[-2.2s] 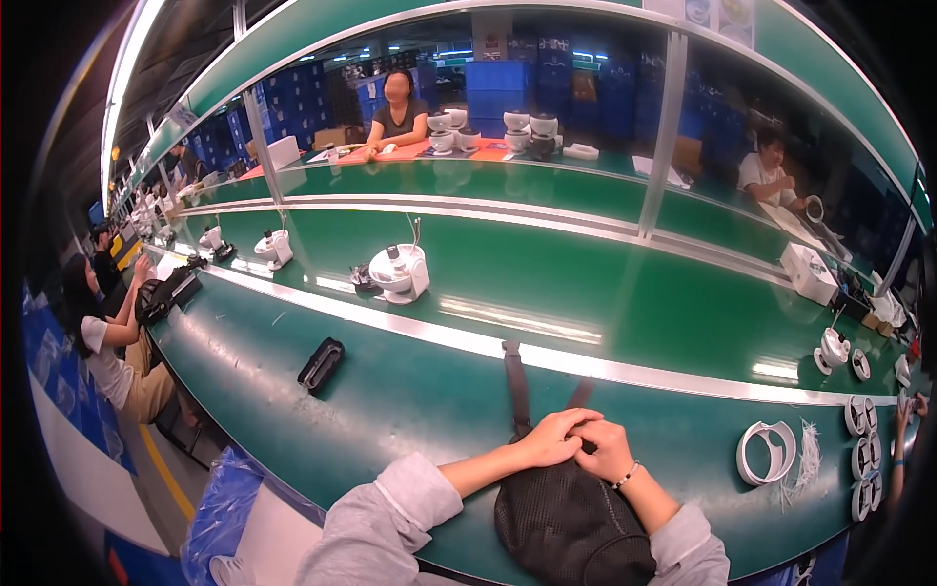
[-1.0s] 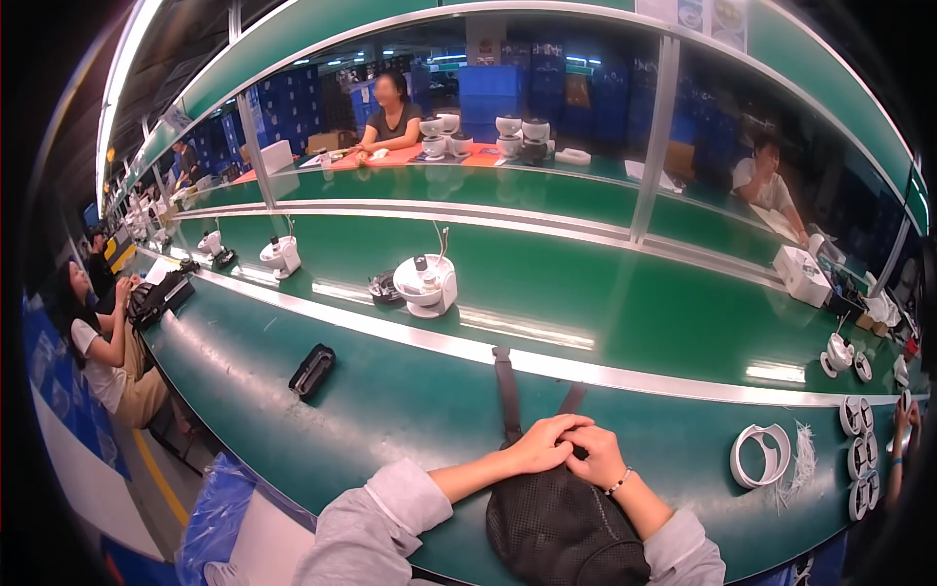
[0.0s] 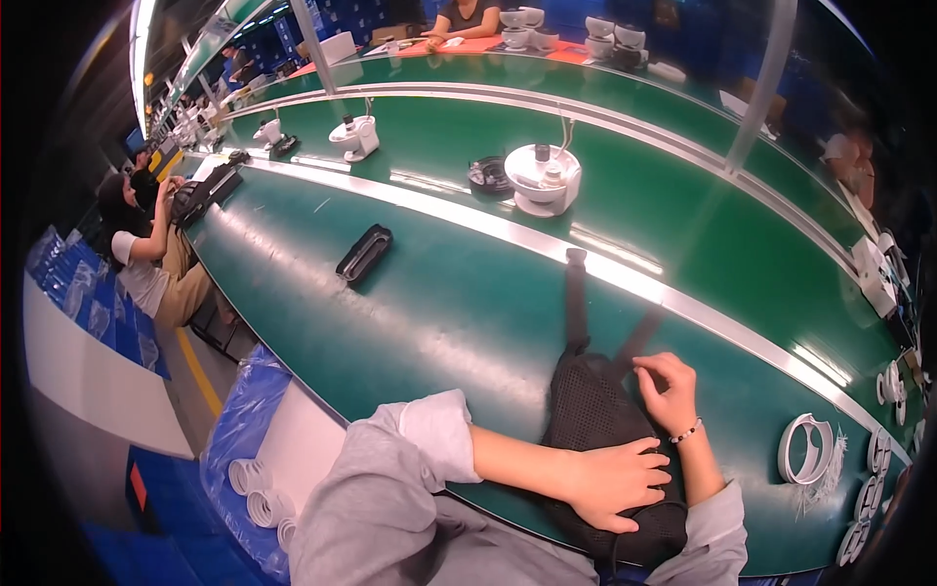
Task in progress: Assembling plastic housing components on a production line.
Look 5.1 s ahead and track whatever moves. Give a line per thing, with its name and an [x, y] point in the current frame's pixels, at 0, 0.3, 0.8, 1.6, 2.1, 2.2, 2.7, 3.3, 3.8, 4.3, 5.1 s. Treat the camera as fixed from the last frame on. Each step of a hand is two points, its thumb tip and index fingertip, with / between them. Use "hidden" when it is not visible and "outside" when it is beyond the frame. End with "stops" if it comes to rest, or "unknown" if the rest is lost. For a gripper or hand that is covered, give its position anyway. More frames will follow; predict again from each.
black round plate with circuit board: [490, 176] [490, 176] [490, 176] [528, 196] [505, 209] [503, 225] [528, 256] [518, 263] [534, 240] [599, 295] [557, 318]
white plastic housing ring: [810, 447] [810, 447] [810, 447] [810, 447] [802, 444] [813, 411] [697, 388] [652, 390] [630, 381] [621, 326] [600, 341]
left hand: [630, 526]/[661, 492] [627, 528]/[662, 493] [517, 191]/[515, 171] [522, 196]/[518, 194] [503, 240]/[489, 226] [510, 256]/[492, 241] [528, 286]/[510, 269] [518, 295]/[498, 276] [544, 274]/[528, 248] [598, 331]/[598, 298] [525, 317]/[548, 294]
right hand: [645, 370]/[642, 363] [641, 375]/[638, 368] [630, 374]/[627, 363] [832, 438]/[836, 443] [827, 424]/[833, 421] [845, 409]/[849, 405] [735, 345]/[736, 342] [681, 355]/[683, 355] [606, 424]/[654, 336] [610, 350]/[667, 301] [583, 380]/[658, 308]

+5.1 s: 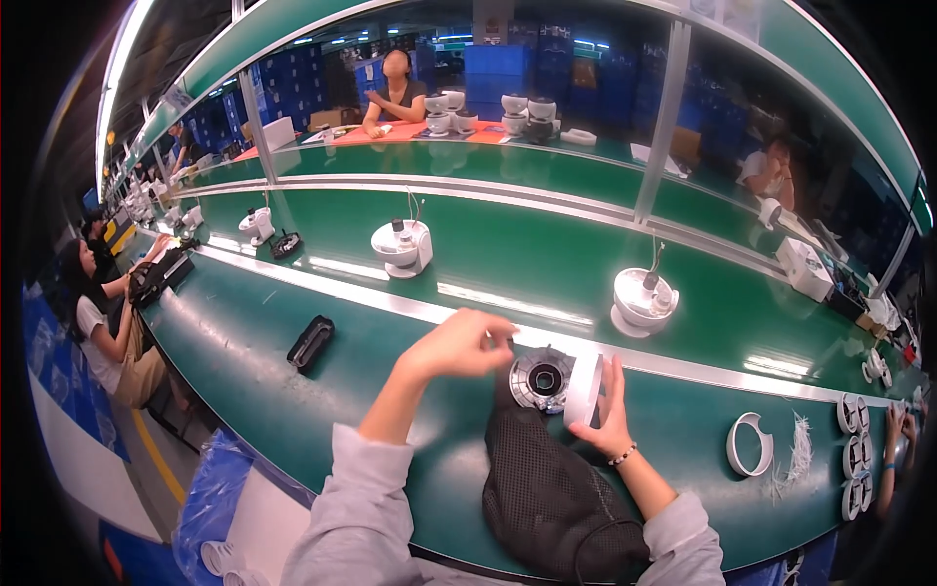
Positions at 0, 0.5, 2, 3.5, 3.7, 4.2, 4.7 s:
black round plate with circuit board: [542, 379] [542, 379] [545, 382] [496, 390] [492, 385] [449, 329] [457, 333]
white plastic housing ring: [584, 390] [579, 397] [580, 394] [530, 391] [535, 389] [531, 363] [479, 365]
left hand: [518, 383]/[533, 361] outside [540, 368]/[534, 348] [487, 345]/[483, 341] [475, 341]/[473, 345] [428, 306]/[431, 306] [432, 345]/[441, 315]
right hand: [572, 427]/[622, 355] [561, 439]/[615, 358] [564, 431]/[615, 355] [500, 429]/[566, 357] [496, 419]/[568, 355] [489, 387]/[563, 341] [425, 396]/[523, 334]

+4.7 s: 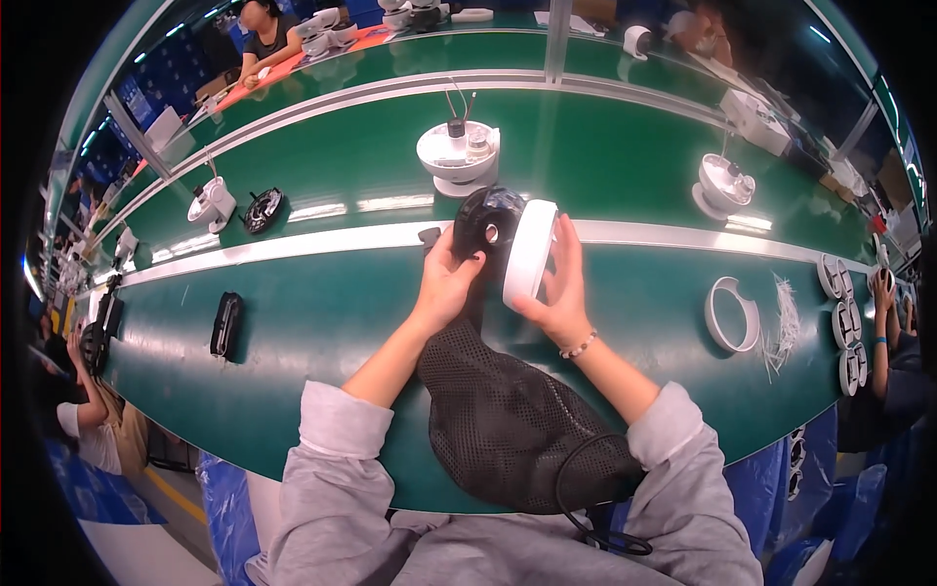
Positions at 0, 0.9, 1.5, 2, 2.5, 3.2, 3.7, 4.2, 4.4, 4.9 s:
black round plate with circuit board: [488, 231] [461, 284] [440, 276] [403, 279] [399, 288] [378, 288] [338, 276] [327, 293] [321, 296] [291, 312]
white plastic housing ring: [530, 255] [475, 284] [448, 276] [440, 268] [395, 287] [376, 292] [338, 285] [326, 295] [320, 298] [291, 315]
left hand: [476, 250]/[471, 217] [426, 241]/[468, 244] [395, 234]/[451, 240] [365, 246]/[425, 242] [335, 254]/[418, 250] [356, 280]/[394, 250] [303, 266]/[361, 239] [281, 256]/[349, 245] [283, 261]/[343, 254] [259, 300]/[312, 269]
right hand: [511, 301]/[568, 215] [462, 342]/[513, 226] [426, 329]/[495, 221] [410, 308]/[479, 224] [376, 343]/[437, 233] [365, 347]/[388, 235] [335, 342]/[343, 209] [325, 350]/[327, 229] [318, 356]/[319, 237] [287, 362]/[295, 261]

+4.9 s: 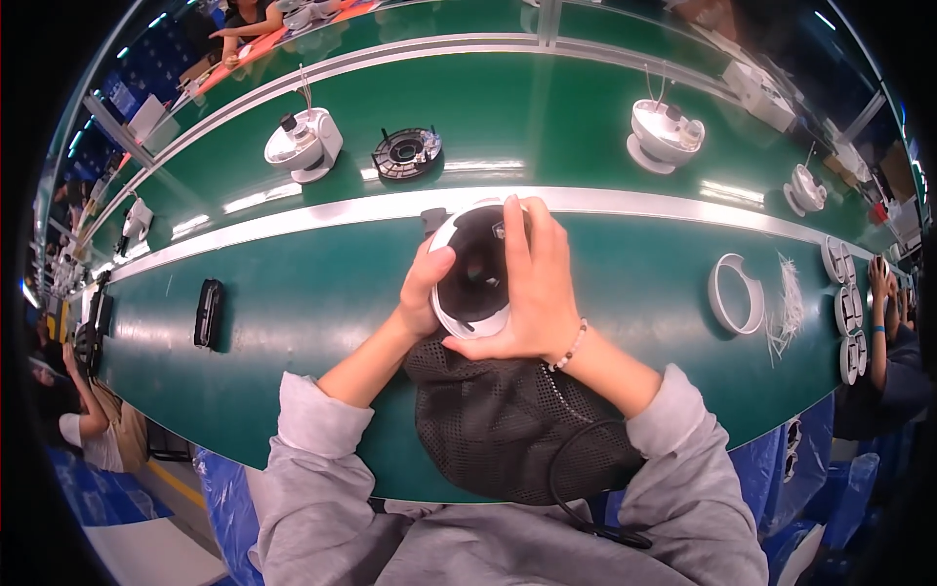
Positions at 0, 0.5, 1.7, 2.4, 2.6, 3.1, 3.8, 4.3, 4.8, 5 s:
black round plate with circuit board: [474, 268] [432, 272] [323, 260] [324, 242] [316, 250] [228, 192] [198, 203] stops
white plastic housing ring: [473, 271] [429, 272] [328, 265] [325, 245] [316, 248] [227, 191] [199, 201] stops
black round plate with circuit board: [407, 154] [407, 154] [407, 154] [407, 154] [407, 154] [407, 154] [395, 162] [354, 193] [177, 236] [181, 244]
white plastic housing ring: [736, 294] [736, 294] [736, 294] [736, 294] [736, 294] [613, 296] [566, 302] [565, 321] [389, 297] [340, 281]
left hand: [446, 248]/[497, 216] [389, 233]/[457, 215] [277, 265]/[319, 188] [297, 254]/[319, 231] [286, 235]/[315, 243] [219, 202]/[232, 207] [397, 144]/[385, 117] [357, 186]/[351, 159] [207, 236]/[208, 214] [209, 243]/[209, 221]
right hand: [457, 335]/[516, 199] [426, 334]/[468, 196] [436, 190]/[413, 239] [398, 172]/[405, 227] [379, 208]/[405, 234] [568, 333]/[634, 265] [553, 342]/[608, 270] [541, 361]/[597, 276] [380, 346]/[400, 251] [332, 323]/[360, 220]

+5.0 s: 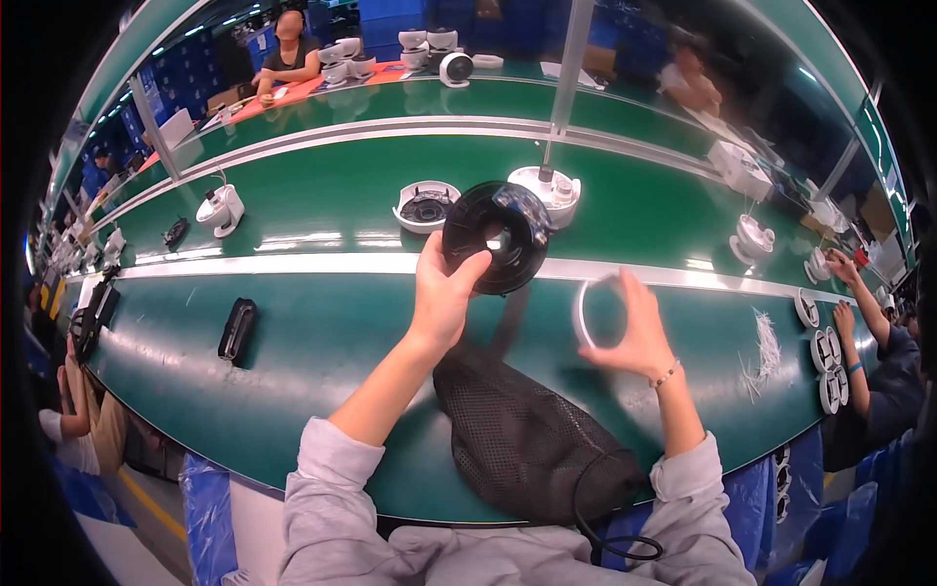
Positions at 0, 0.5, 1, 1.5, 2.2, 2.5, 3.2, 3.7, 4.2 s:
black round plate with circuit board: [496, 237] [497, 288] [463, 295] [455, 303] [468, 305] [459, 308] [425, 308] [416, 313] [401, 307]
white plastic housing ring: [602, 315] [508, 283] [500, 280] [492, 285] [463, 304] [454, 306] [420, 308] [412, 313] [399, 310]
left hand: [486, 252]/[474, 228] [450, 262]/[502, 256] [422, 255]/[475, 249] [412, 258]/[467, 254] [396, 266]/[457, 270] [381, 270]/[441, 275] [333, 258]/[399, 261] [317, 258]/[377, 266] [296, 284]/[337, 272]
right hand: [585, 353]/[628, 267] [489, 331]/[550, 221] [476, 324]/[531, 233] [459, 307]/[514, 239] [413, 347]/[473, 250] [398, 352]/[454, 254] [352, 357]/[401, 246] [333, 358]/[375, 249] [311, 352]/[338, 249]

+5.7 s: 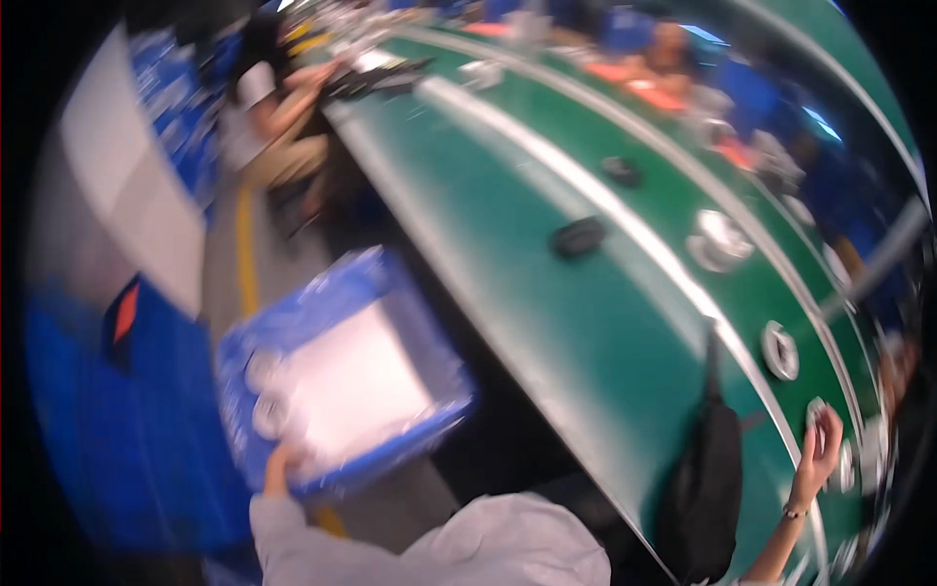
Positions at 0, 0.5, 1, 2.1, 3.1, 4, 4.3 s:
black round plate with circuit board: [820, 431] [829, 450] stops
white plastic housing ring: [820, 431] [829, 450] stops
stack of white plastic rings: [293, 456] [307, 426] [311, 448] [799, 509] [809, 475] stops
left hand: [330, 401]/[324, 386] [373, 331]/[370, 315] [319, 398]/[315, 382] [789, 484]/[790, 482] [491, 243]/[494, 212] [300, 398]/[288, 374] [308, 370]/[306, 345]
right hand: [815, 440]/[831, 417] outside/[711, 580] unknown

